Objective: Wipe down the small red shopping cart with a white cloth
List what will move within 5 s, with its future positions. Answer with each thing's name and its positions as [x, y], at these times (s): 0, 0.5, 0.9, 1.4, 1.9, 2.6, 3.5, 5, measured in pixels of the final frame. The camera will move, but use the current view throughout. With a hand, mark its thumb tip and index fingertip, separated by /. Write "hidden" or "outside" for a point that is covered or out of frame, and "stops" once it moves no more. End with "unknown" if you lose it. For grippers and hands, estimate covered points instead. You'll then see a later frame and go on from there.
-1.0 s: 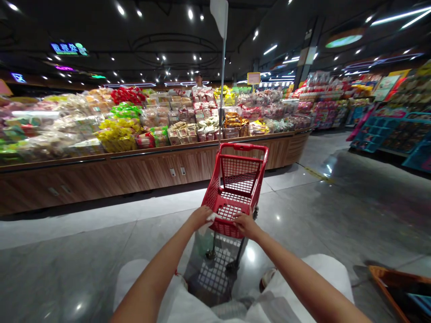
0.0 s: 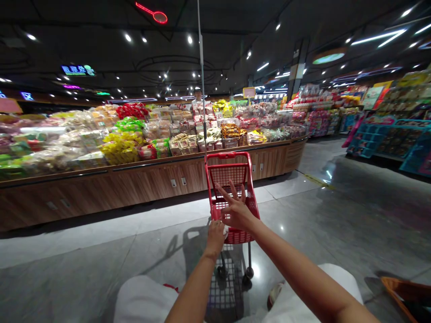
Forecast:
small red shopping cart: [232, 196] [229, 197] [226, 199] [222, 201] [223, 197] [222, 193] [215, 185] [209, 189]
white cloth: [225, 231] [234, 233] [234, 242] [237, 239] [235, 237] [243, 224] [221, 214] [206, 203]
left hand: [225, 230]/[226, 221] [233, 228]/[233, 221] [236, 245]/[233, 237] [238, 239]/[238, 233] [234, 238]/[235, 232] [241, 226]/[241, 223] [221, 214]/[224, 211] [210, 202]/[209, 200]
right hand: [220, 216]/[223, 218] [242, 227]/[246, 232] [242, 230]/[245, 235] [239, 224]/[237, 226] [239, 221]/[237, 224] [243, 211]/[240, 214] [228, 207]/[226, 212] [239, 205]/[240, 207]

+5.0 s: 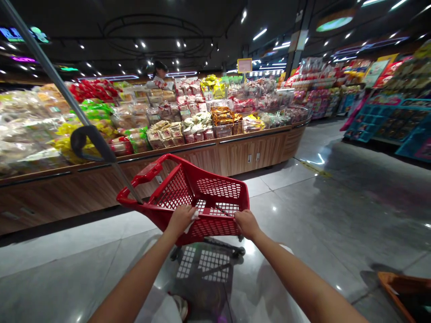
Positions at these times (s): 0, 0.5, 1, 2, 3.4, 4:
small red shopping cart: [197, 199] [195, 202] [196, 199] [203, 198] [213, 186] [216, 186]
white cloth: [193, 218] [181, 219] [200, 209] [172, 196] [201, 195] [218, 192]
left hand: [198, 216]/[196, 213] [185, 214]/[186, 213] [198, 213]/[201, 211] [174, 209]/[173, 203] [205, 190]/[209, 186] [217, 192]/[221, 191]
right hand: [235, 219]/[235, 220] [236, 216]/[238, 219] [218, 222]/[211, 209] [180, 204]/[177, 194] [215, 201]/[213, 194] [224, 197]/[222, 193]

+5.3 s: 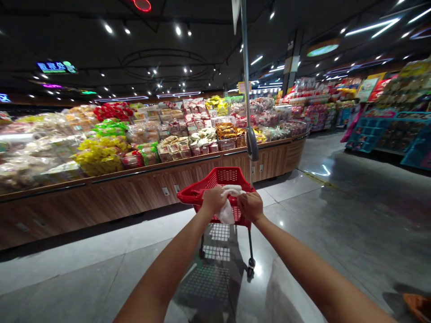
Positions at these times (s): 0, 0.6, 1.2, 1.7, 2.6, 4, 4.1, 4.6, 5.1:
small red shopping cart: [222, 191] [218, 191] [220, 196] [221, 196] [215, 200] [216, 203] stops
white cloth: [228, 202] [226, 196] [205, 208] [202, 218] [222, 218] [224, 222] [223, 222] [223, 223] [230, 224]
left hand: [227, 193]/[227, 194] [227, 192]/[226, 191] [207, 197]/[204, 203] [205, 204]/[206, 205] [222, 210]/[224, 206] [227, 213]/[225, 206] [227, 211]/[225, 206] [224, 213]/[224, 208] [230, 215]/[231, 211]
right hand: [237, 199]/[235, 198] [239, 196]/[237, 196] [232, 194]/[228, 188] [225, 198]/[222, 197] [241, 205]/[240, 212] [255, 200]/[255, 208] [254, 200]/[255, 207] [260, 198]/[256, 203] [236, 214]/[232, 207]

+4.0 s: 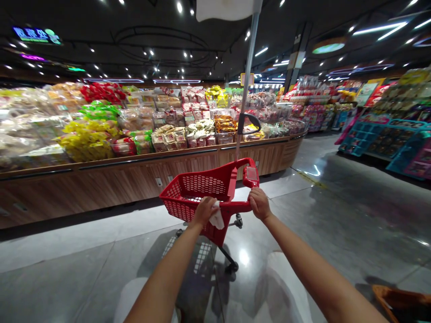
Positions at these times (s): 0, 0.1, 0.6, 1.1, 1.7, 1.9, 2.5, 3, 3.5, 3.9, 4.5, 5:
small red shopping cart: [210, 197] [210, 198] [208, 199] [209, 200] [216, 204] [218, 203] [226, 204] [236, 207] [229, 211] [215, 209] [199, 215] [191, 219]
white cloth: [217, 216] [216, 216] [216, 217] [223, 219] [218, 226] [211, 231] [204, 254] [203, 251] [207, 261] [216, 262] [206, 277] [220, 262]
left hand: [220, 207]/[219, 201] [220, 206]/[218, 201] [217, 208]/[218, 203] [223, 210]/[225, 206] [220, 218]/[217, 214] [214, 224]/[213, 221] [208, 248]/[206, 242] [202, 244]/[205, 240] [209, 250]/[209, 246] [218, 254]/[219, 247] [216, 266]/[214, 256] [222, 262]/[218, 255]
right hand: [250, 197]/[249, 204] [249, 197]/[249, 204] [255, 195]/[251, 200] [229, 209]/[226, 203] [226, 216]/[226, 211] [232, 219]/[228, 210] [221, 244]/[216, 228] [233, 249]/[231, 242] [224, 256]/[225, 252] [230, 249]/[227, 248] [224, 250]/[222, 248] [224, 247]/[222, 246]

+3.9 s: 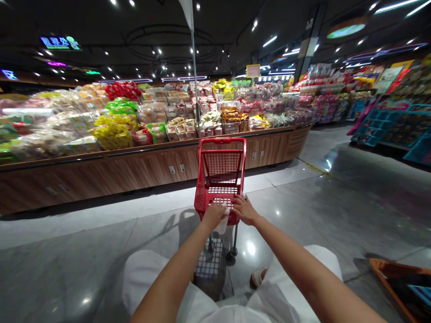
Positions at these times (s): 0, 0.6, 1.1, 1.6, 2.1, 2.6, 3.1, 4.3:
small red shopping cart: [221, 181] [208, 185] [201, 188] [202, 188] [205, 186] [204, 186] [210, 184] [213, 189]
white cloth: [222, 221] [214, 230] [225, 219] [207, 229] [213, 229] [220, 226] [214, 224] [208, 205]
left hand: [223, 215]/[224, 211] [222, 222]/[220, 216] [227, 219]/[223, 215] [209, 225]/[207, 222] [216, 223]/[213, 220] [223, 217]/[220, 216] [217, 221]/[218, 217] [211, 201]/[212, 197]
right hand: [234, 210]/[231, 211] [228, 210]/[227, 210] [228, 209]/[227, 209] [228, 207]/[227, 207] [231, 207]/[229, 208] [225, 210]/[224, 210] [227, 210]/[225, 210] [241, 213]/[242, 208]

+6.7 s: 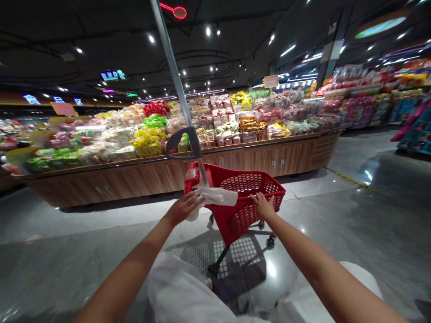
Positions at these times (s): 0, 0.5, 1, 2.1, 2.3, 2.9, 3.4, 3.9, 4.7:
small red shopping cart: [236, 199] [244, 194] [254, 195] [255, 194] [254, 192] [244, 186] [241, 187] [237, 188] [235, 189]
white cloth: [212, 197] [221, 190] [213, 177] [226, 186] [221, 184] [237, 187] [240, 198] [236, 199] [239, 196]
left hand: [194, 205]/[203, 200] [217, 194]/[216, 192] [214, 176]/[213, 173] [235, 183]/[235, 186] [226, 176]/[226, 180] [248, 187]/[244, 176] [255, 196]/[252, 176] [242, 186]/[239, 181] [246, 184]/[246, 180]
right hand: [260, 209]/[250, 196] [224, 194]/[220, 189] [258, 193]/[253, 194] [260, 191]/[256, 195] [260, 189]/[255, 196] [256, 184]/[255, 178] [256, 186]/[252, 180] [251, 187]/[247, 181] [250, 187]/[247, 181]

